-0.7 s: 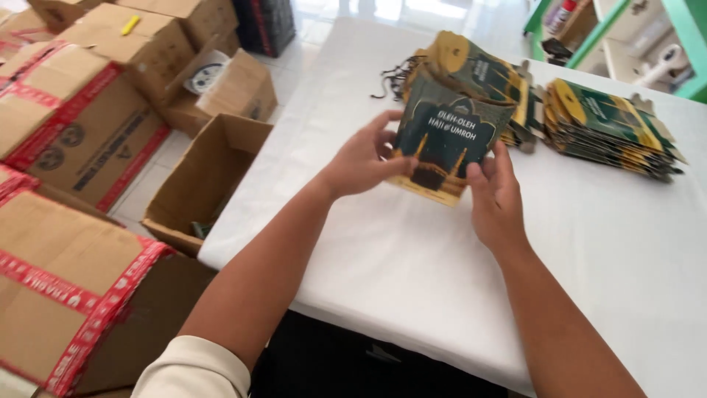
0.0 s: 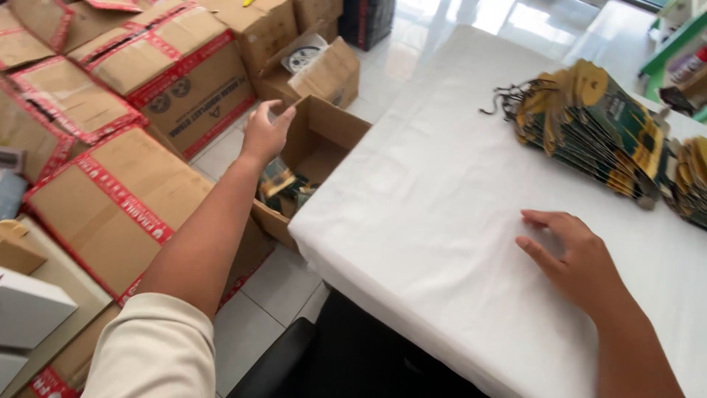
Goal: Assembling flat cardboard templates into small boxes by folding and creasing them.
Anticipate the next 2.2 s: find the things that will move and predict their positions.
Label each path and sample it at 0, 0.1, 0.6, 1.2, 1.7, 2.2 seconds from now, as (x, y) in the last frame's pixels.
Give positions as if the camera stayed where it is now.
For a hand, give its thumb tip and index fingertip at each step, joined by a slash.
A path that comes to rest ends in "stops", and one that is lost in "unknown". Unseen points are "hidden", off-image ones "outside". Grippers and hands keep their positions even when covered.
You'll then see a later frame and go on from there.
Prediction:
flat green and gold box template: (616, 112) (616, 112) (616, 112) (619, 109) (671, 163) (612, 177)
left hand: (291, 108)/(280, 105) (338, 96)/(333, 89) (569, 231)/(579, 203) (557, 236)/(564, 206) (524, 183)/(535, 173) (591, 170)/(580, 152)
right hand: (522, 241)/(522, 217) (519, 241)/(521, 216) (611, 218)/(625, 211) (629, 155)/(634, 151) outside (601, 195)/(622, 183)

